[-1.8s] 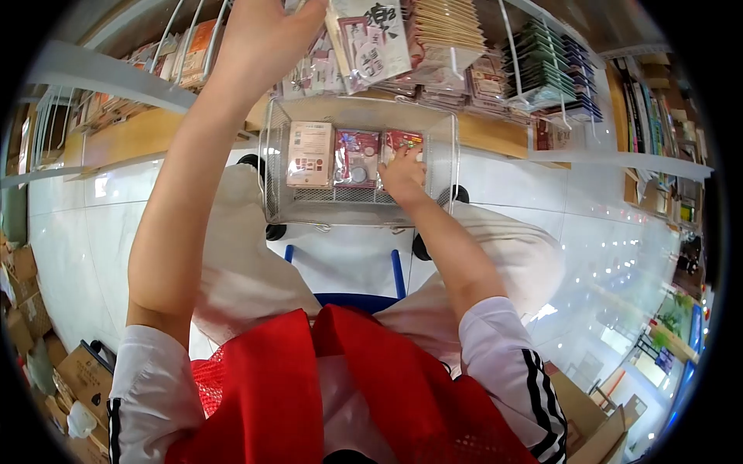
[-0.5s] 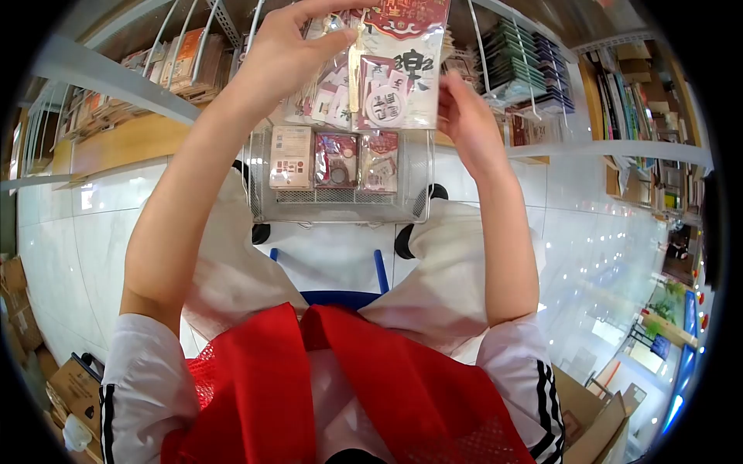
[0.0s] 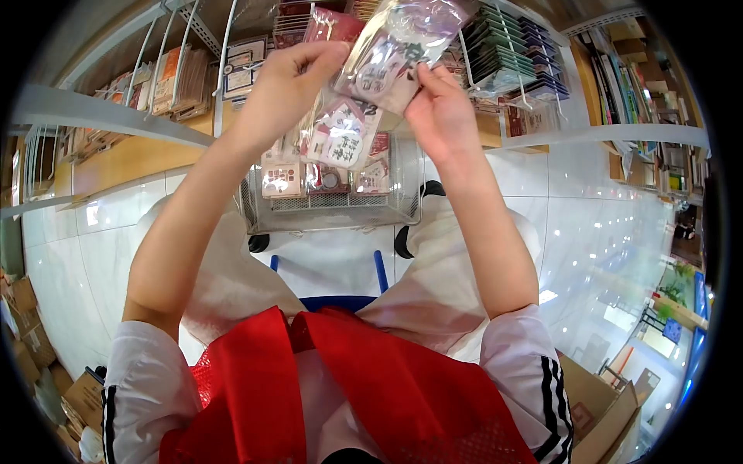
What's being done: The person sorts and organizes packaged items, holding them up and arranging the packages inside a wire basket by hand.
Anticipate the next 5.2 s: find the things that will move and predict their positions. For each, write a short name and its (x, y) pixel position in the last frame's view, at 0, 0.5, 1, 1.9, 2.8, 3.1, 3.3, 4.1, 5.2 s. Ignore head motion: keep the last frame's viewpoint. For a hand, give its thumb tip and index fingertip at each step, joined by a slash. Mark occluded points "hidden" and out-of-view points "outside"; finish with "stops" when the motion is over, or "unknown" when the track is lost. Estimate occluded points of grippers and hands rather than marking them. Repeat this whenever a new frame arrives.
bunch of red-and-cream bookmark packets: (331, 116) (322, 125) (313, 135) (276, 106) (271, 107) (274, 107) (287, 110) (336, 113) (369, 123)
red-and-cream packet with large black character: (401, 49) (398, 57) (388, 73) (367, 163) (369, 160) (370, 160) (369, 161) (377, 182) (377, 182)
red-and-cream bookmark packet: hidden hidden hidden (292, 97) (287, 95) (290, 95) (300, 101) (392, 88) (463, 67)
left hand: (344, 57)/(349, 52) (347, 92)/(344, 79) (340, 98)/(337, 86) (293, 75)/(299, 69) (292, 73)/(295, 67) (296, 74)/(300, 69) (301, 79)/(312, 72) (360, 73)/(362, 77) (363, 89)/(365, 91)
right hand: (425, 59)/(412, 48) (365, 97)/(395, 72) (428, 57)/(445, 40) (366, 162)/(364, 151) (369, 183)/(352, 165) (371, 183)/(351, 167) (370, 181)/(353, 160) (417, 76)/(409, 81) (471, 56)/(451, 50)

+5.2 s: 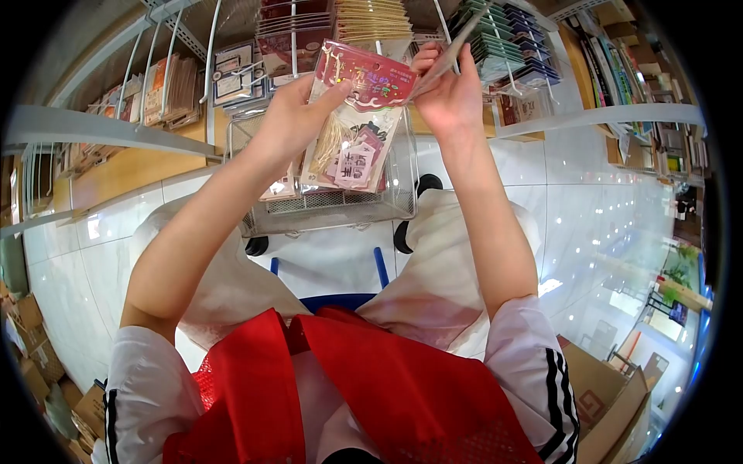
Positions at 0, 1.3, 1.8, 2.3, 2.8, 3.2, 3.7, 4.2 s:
bunch of red-and-cream bookmark packets: (354, 118) (364, 145) (366, 122) (352, 151) (336, 153) (326, 100) (330, 106) (309, 173)
red-and-cream bookmark packet: (447, 56) (328, 48) (402, 33) (349, 65) (357, 57) (362, 51) (363, 62) (370, 100)
left hand: (345, 85)/(349, 87) (348, 98)/(345, 112) (342, 88)/(354, 94) (327, 88)/(340, 83) (319, 82)/(330, 83) (319, 76)/(320, 66) (319, 73)/(321, 59) (330, 93)/(331, 98)
right hand: (454, 45)/(433, 39) (360, 95)/(389, 43) (434, 44)/(441, 40) (361, 123)/(410, 67) (363, 102)/(384, 72) (394, 76)/(392, 65) (398, 80)/(366, 78) (412, 71)/(416, 64)

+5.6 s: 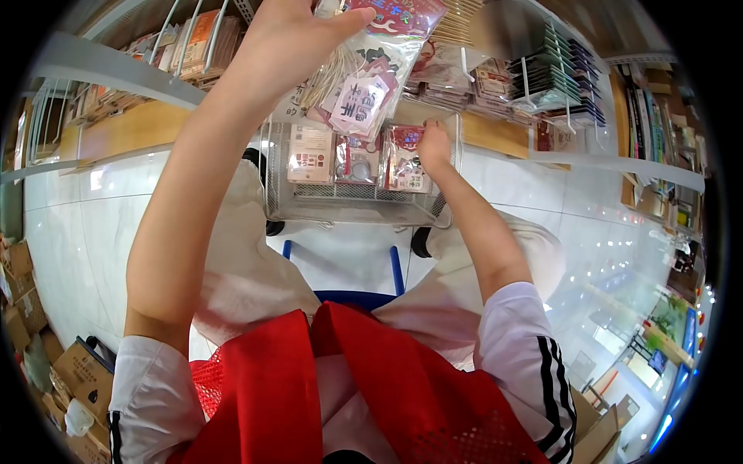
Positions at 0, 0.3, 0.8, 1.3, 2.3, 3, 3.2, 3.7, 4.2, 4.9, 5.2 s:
bunch of red-and-cream bookmark packets: (366, 67) (376, 68) (375, 67) (371, 69) (406, 160) (466, 145) (461, 157) (436, 120) (429, 173) (389, 136) (385, 69)
red-and-cream bookmark packet: (406, 159) (403, 159) (407, 157) (407, 159) (428, 191) stops
red-and-cream bookmark packet with pink tags: (377, 64) (388, 63) (389, 63) (386, 66) (485, 105) (448, 60) (449, 64) (538, 80) (453, 97) (468, 122) (442, 137)
left hand: outside outside outside outside (445, 101)/(431, 90) (432, 81)/(449, 70) (435, 90)/(452, 84) (422, 80)/(429, 83) (418, 105)/(431, 102) (442, 100)/(422, 82) (387, 19)/(380, 12)
right hand: (426, 135)/(426, 128) (415, 145)/(415, 129) (392, 193)/(384, 147) (396, 196)/(381, 153) (539, 88)/(530, 88) (500, 139)/(521, 69) (487, 134)/(521, 70) (549, 97)/(540, 97) (505, 108)/(504, 109) (510, 106)/(510, 101) (474, 140)/(469, 118)

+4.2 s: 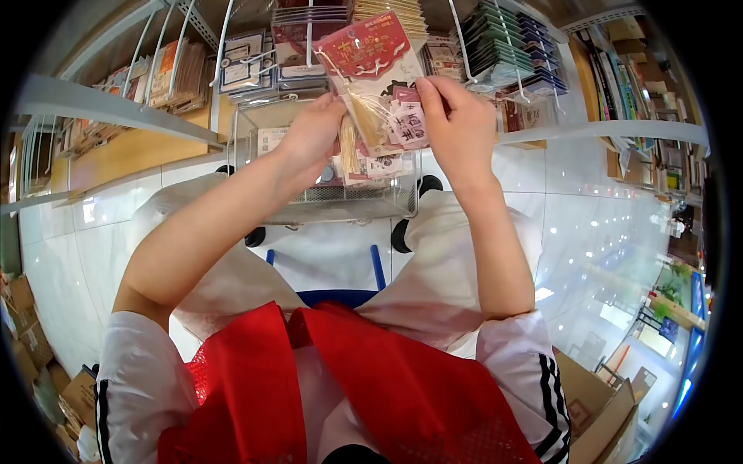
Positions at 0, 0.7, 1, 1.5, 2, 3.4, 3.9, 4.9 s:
bunch of red-and-cream bookmark packets: (371, 160) (322, 131) (310, 72) (310, 79) (319, 81) (372, 156) stops
red-and-cream bookmark packet with pink tags: (377, 84) (397, 104) (387, 126) (367, 153) (371, 154) hidden hidden hidden
left hand: (349, 98)/(365, 94) (363, 88)/(348, 76) (304, 27)/(304, 22) (309, 32)/(307, 31) (310, 33)/(317, 37) (367, 140)/(358, 136) (336, 158)/(327, 142) (335, 178)/(325, 143)
right hand: (424, 81)/(427, 84) (437, 80)/(440, 77) (418, 123)/(411, 104) (368, 174)/(354, 155) (368, 179)/(350, 160) (421, 72)/(444, 71) (443, 56)/(457, 59) (389, 61)/(410, 38)

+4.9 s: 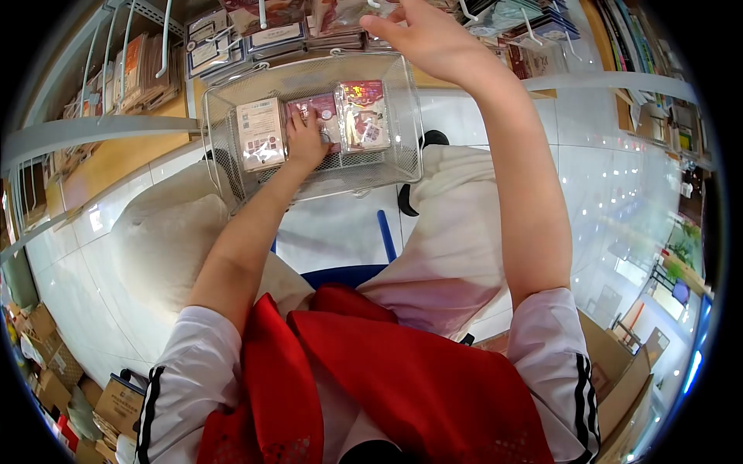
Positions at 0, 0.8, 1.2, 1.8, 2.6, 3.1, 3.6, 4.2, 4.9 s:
left hand: (327, 145)/(311, 109) (321, 129)/(295, 105) (317, 131)/(293, 104) (318, 124)/(304, 107) (310, 141)/(304, 120) (315, 141)/(317, 116) (311, 142)/(324, 115) (313, 152)/(318, 121) (310, 147)/(324, 119)
right hand: (358, 1)/outside (348, 16)/outside (354, 39)/(382, 19) (354, 36)/(384, 13) (359, 38)/(384, 20) (360, 38)/(386, 21) (365, 15)/outside (367, 16)/outside (357, 19)/outside

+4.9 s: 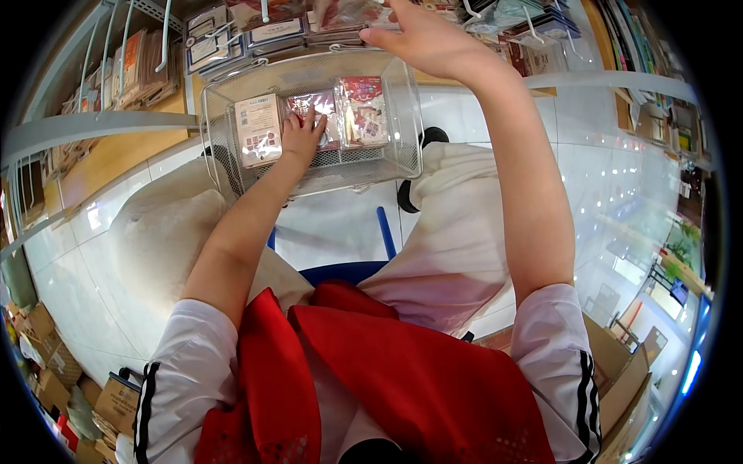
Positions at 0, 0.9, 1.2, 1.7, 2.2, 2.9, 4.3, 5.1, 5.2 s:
red packet with round ornament: (312, 122) hidden hidden hidden hidden hidden (328, 115) (313, 93) (311, 90)
left hand: (310, 143)/(323, 115) (312, 139)/(314, 128) (276, 111)/(286, 100) (253, 75)/(266, 60) (256, 79)/(269, 64) (256, 78)/(270, 66) (269, 67)/(279, 58) (263, 121)/(267, 101) (263, 106)/(260, 76)
right hand: (360, 13)/outside (316, 102)/(325, 69) (325, 57)/(337, 54) (302, 127)/(320, 119) (305, 130)/(314, 115) (336, 151)/(339, 125) (314, 159)/(292, 123) (336, 89)/(329, 89) (334, 87)/(328, 87)

